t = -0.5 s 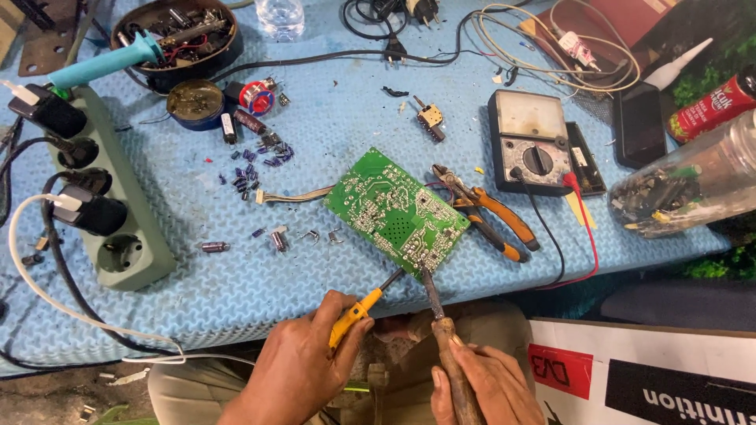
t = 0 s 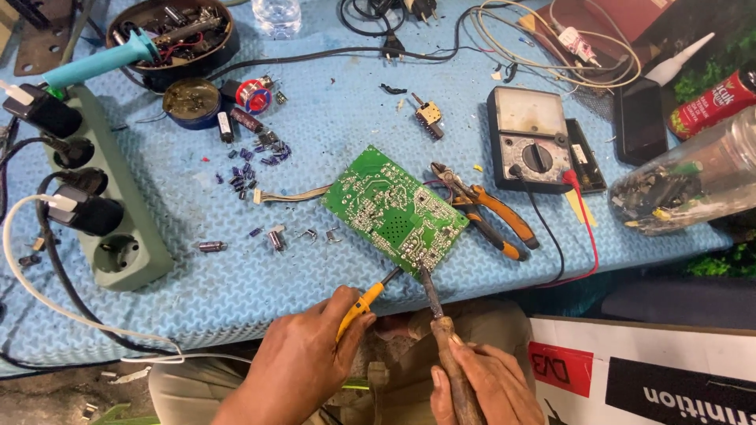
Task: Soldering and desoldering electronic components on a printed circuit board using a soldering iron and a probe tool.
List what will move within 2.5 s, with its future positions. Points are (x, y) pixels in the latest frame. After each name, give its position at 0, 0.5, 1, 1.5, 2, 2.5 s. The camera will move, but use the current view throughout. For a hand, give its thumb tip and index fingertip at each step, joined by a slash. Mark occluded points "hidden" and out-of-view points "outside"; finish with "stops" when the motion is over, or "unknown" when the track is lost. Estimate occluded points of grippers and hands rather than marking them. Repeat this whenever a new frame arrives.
yellow-handled probe tool: (364, 303) (365, 313) (370, 316) (380, 322) stops
wooden-handled soldering iron: (448, 342) (447, 342) (446, 342) (445, 342) (445, 343) (468, 340)
left hand: (368, 323)/(350, 315) (365, 341)/(349, 319) (372, 340)/(357, 316) (386, 342)/(370, 326) (389, 341)/(377, 332) (384, 344)/(369, 329)
right hand: (441, 366)/(455, 341) (440, 367)/(455, 343) (437, 369)/(452, 340) (438, 366)/(453, 338) (438, 369)/(454, 339) (453, 368)/(472, 344)

